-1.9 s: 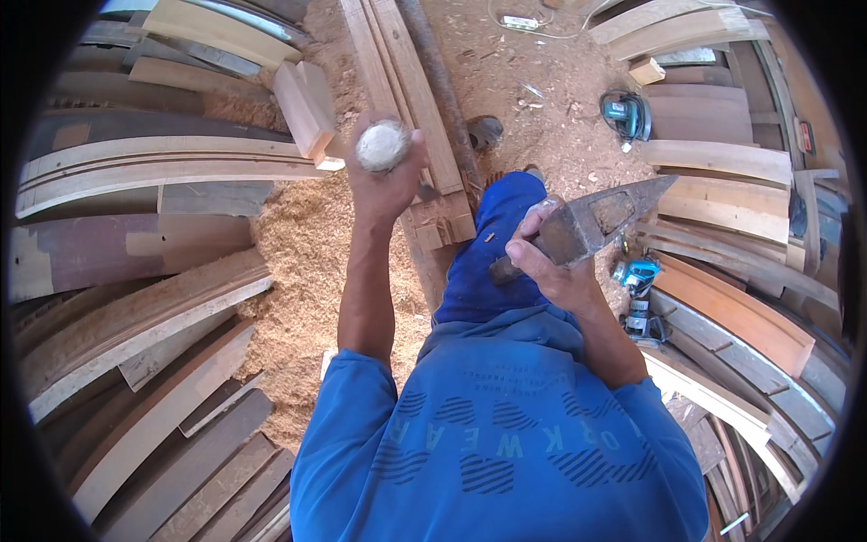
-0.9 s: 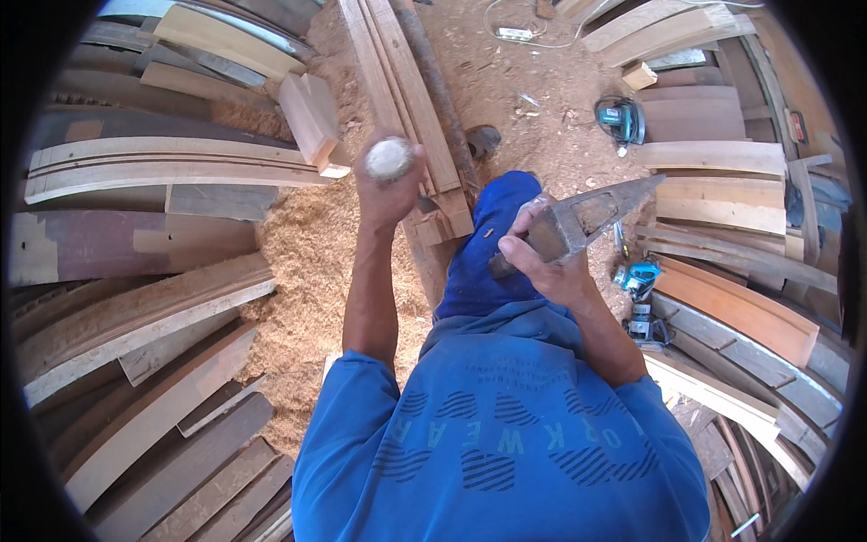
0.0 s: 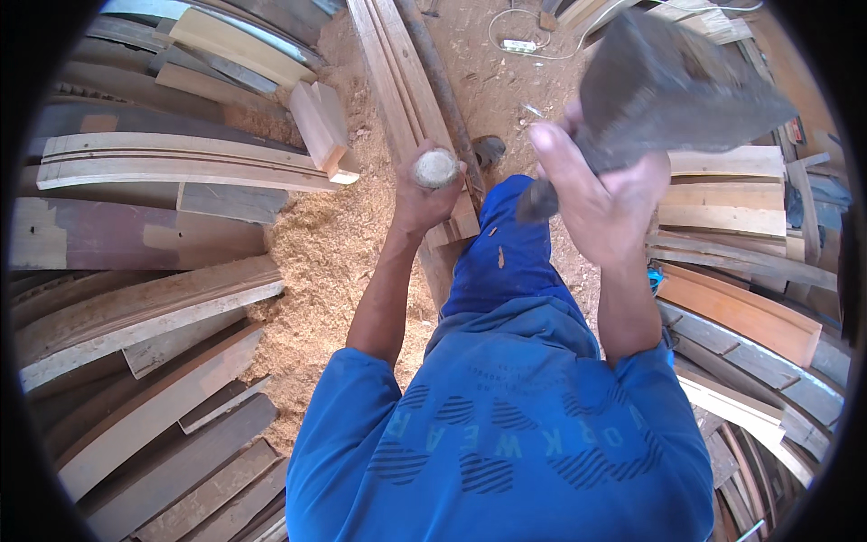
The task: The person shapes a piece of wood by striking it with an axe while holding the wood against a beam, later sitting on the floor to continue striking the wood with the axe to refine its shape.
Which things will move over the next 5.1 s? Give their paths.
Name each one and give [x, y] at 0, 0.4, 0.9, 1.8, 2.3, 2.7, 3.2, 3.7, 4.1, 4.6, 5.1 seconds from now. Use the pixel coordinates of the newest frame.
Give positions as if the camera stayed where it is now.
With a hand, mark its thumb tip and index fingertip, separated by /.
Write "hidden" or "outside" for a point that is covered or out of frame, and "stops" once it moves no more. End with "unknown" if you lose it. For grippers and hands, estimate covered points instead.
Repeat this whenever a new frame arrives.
short-handled axe: [643, 108] [479, 146] [610, 151] [475, 120] [603, 93] [513, 157] [620, 208] [627, 236] [621, 250] stops
chisel with mushroomed handle: [435, 172] [413, 181] [404, 176] [412, 171] [427, 169] [392, 172] [547, 222] [569, 263] [562, 276] [565, 277] [569, 276]
left hand: [465, 168]/[450, 166] [435, 163]/[427, 155] [428, 157]/[418, 158] [439, 159]/[433, 156] [452, 161]/[443, 159] [419, 152]/[409, 148] [591, 294]/[609, 281] [414, 235]/[386, 211] [472, 202]/[400, 187] [412, 214]/[400, 206] [398, 222]/[371, 212]
right hand: [533, 143]/[548, 136] [503, 201]/[502, 163] [542, 206]/[545, 171] [499, 172]/[504, 140] [514, 145]/[520, 117] [493, 217]/[499, 173] [563, 229]/[559, 207] [571, 247]/[574, 228] [563, 263]/[568, 243] [566, 268]/[571, 247] [572, 262]/[576, 245]

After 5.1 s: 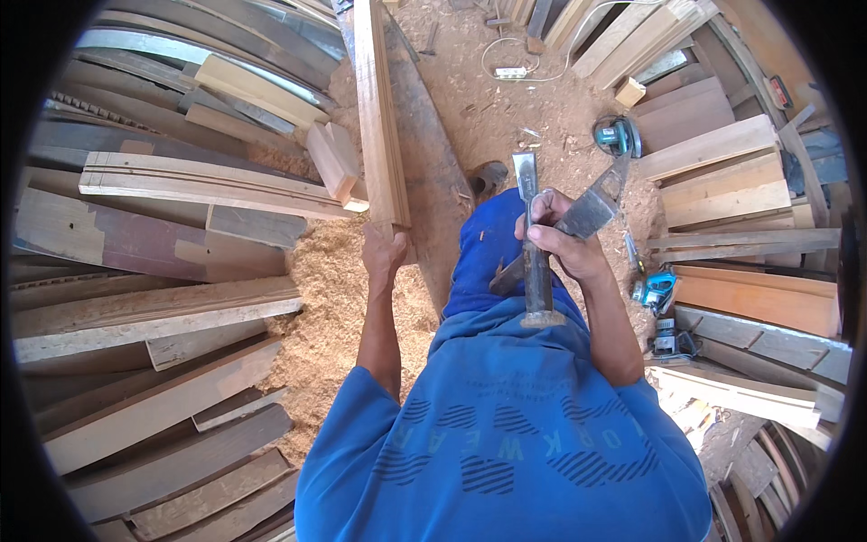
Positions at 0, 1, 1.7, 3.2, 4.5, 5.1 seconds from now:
short-handled axe: [587, 215] [579, 227] [710, 241] [516, 219] [569, 162] [566, 185]
chisel with mushroomed handle: [535, 247] [527, 254] [617, 285] [409, 155] [534, 218] [528, 242]
long grooved wooden beam: [379, 119] [400, 116] [398, 115] [398, 115] [398, 115] [415, 149]
left hand: [399, 234]/[376, 227] [434, 225]/[407, 217] [439, 235]/[389, 199] [439, 137]/[397, 109] [541, 249]/[564, 203] [453, 223]/[407, 194]
right hand: [533, 232]/[539, 219] [524, 244]/[532, 227] [645, 246]/[657, 231] [470, 238]/[478, 215] [536, 185]/[519, 167] [529, 222]/[523, 192]

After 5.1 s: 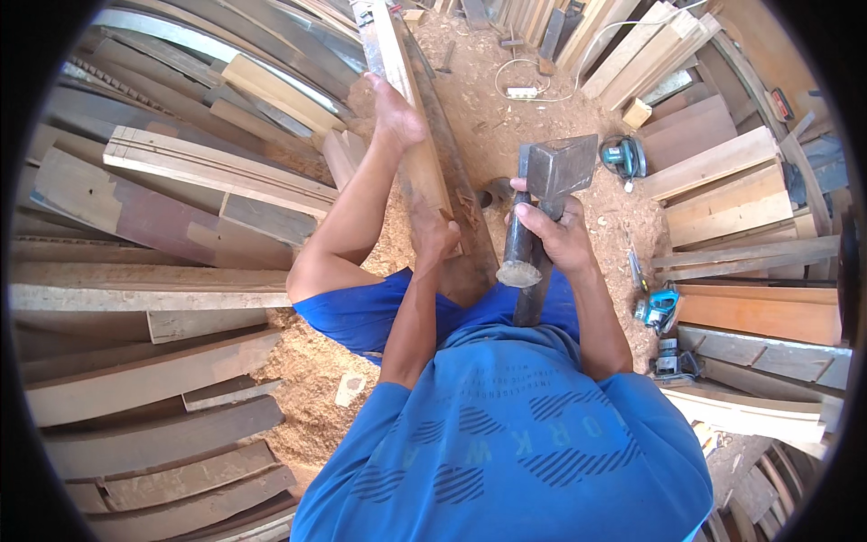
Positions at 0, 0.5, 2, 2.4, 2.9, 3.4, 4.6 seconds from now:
short-handled axe: [555, 176] [560, 186] [516, 264] [517, 262] [517, 260] [517, 259] [530, 69]
chisel with mushroomed handle: [520, 230] [518, 242] [423, 138] [398, 153] [397, 155] [396, 156] [388, 172]
long grooved wooden beam: [421, 152] [416, 150] [388, 107] stops
left hand: [454, 224]/[411, 195] [459, 222]/[417, 185] [441, 137]/[430, 124] [424, 139]/[411, 125] [421, 140]/[412, 127] [420, 142]/[412, 133] [413, 157]/[400, 152]
right hand: [520, 210]/[516, 184] [523, 218]/[520, 194] [464, 266]/[469, 248] [465, 263]/[471, 246] [466, 261]/[470, 244] [465, 261]/[470, 243] [444, 89]/[455, 75]

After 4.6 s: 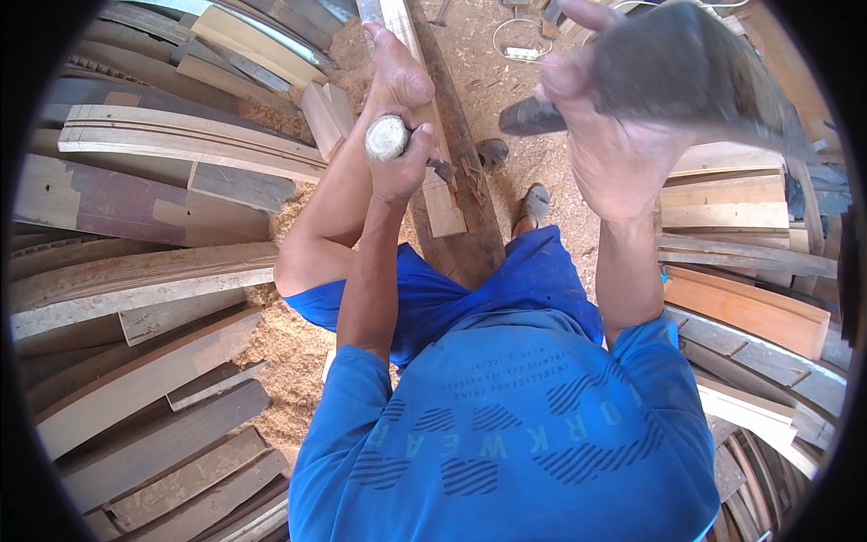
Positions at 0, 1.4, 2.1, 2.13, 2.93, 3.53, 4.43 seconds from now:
short-handled axe: [657, 81] [557, 142] [627, 185] [616, 184] [613, 191] [579, 169] [530, 198]
chisel with mushroomed handle: [396, 144] [547, 212] [592, 234] [581, 236] [575, 247] [551, 229] [395, 86]
long grooved wooden beam: [427, 115] [427, 115] [426, 108] [412, 113] [429, 112] [412, 88] [414, 95]
left hand: [427, 127]/[411, 120] [583, 237]/[586, 223] [444, 185]/[409, 172] [441, 192]/[404, 177] [494, 215]/[428, 196] [475, 211]/[430, 172] [416, 70]/[418, 67]
right hand: [532, 67]/[546, 51] [543, 186]/[532, 178] [599, 199]/[588, 203] [594, 201]/[584, 204] [586, 214]/[576, 210] [558, 191]/[545, 199] [485, 197]/[499, 198]

